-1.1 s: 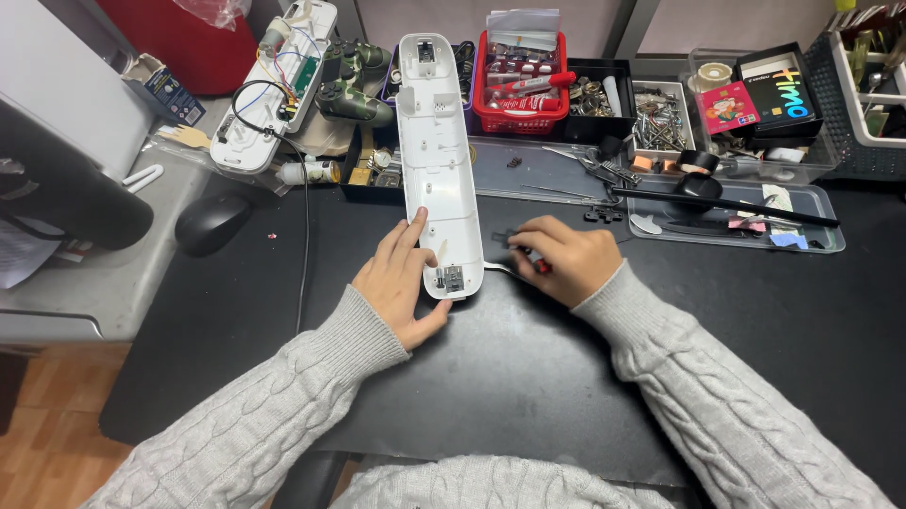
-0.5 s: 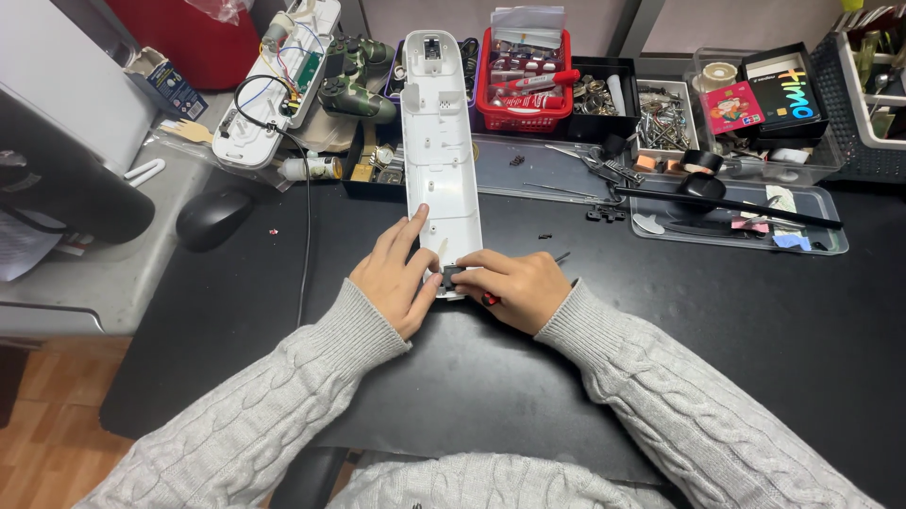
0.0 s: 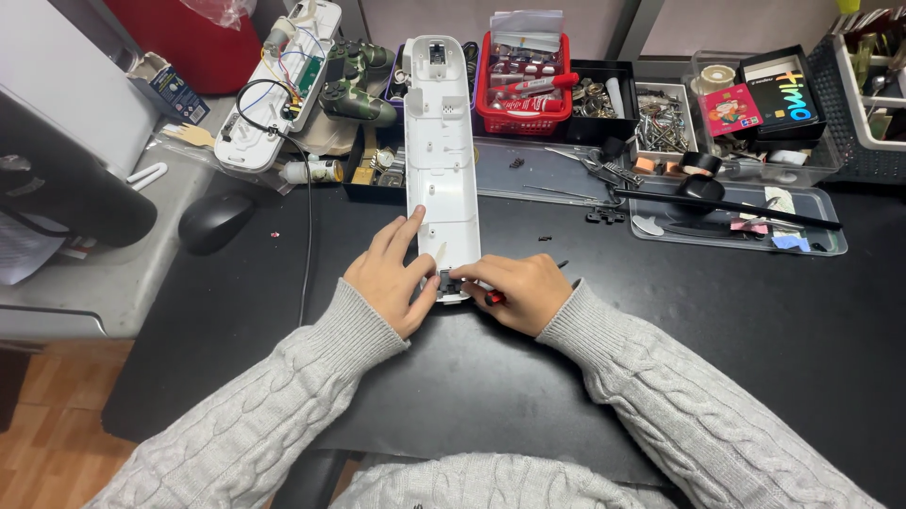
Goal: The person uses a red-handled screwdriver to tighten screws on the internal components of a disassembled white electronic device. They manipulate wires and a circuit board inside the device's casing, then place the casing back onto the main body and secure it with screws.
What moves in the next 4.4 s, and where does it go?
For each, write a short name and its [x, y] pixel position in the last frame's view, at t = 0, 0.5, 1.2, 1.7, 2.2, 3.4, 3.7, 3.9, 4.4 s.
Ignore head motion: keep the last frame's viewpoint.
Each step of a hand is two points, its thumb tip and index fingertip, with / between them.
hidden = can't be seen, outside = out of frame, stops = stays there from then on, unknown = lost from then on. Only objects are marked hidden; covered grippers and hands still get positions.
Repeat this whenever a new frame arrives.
red-handled screwdriver: [497, 297] [488, 291] [500, 300] [555, 238] [576, 226] [498, 292] stops
left hand: [436, 279]/[422, 277] [431, 279]/[421, 276] [434, 281]/[443, 267] [458, 310]/[447, 287] [458, 305]/[449, 287] [456, 302]/[453, 285] [456, 303]/[453, 285] [456, 303]/[453, 285] [455, 302]/[455, 276]
right hand: [467, 283]/[458, 277] [465, 284]/[453, 273] [490, 280]/[471, 272] [544, 231]/[542, 221] [558, 222]/[559, 215] [471, 285]/[469, 281] [473, 285]/[472, 280] stops

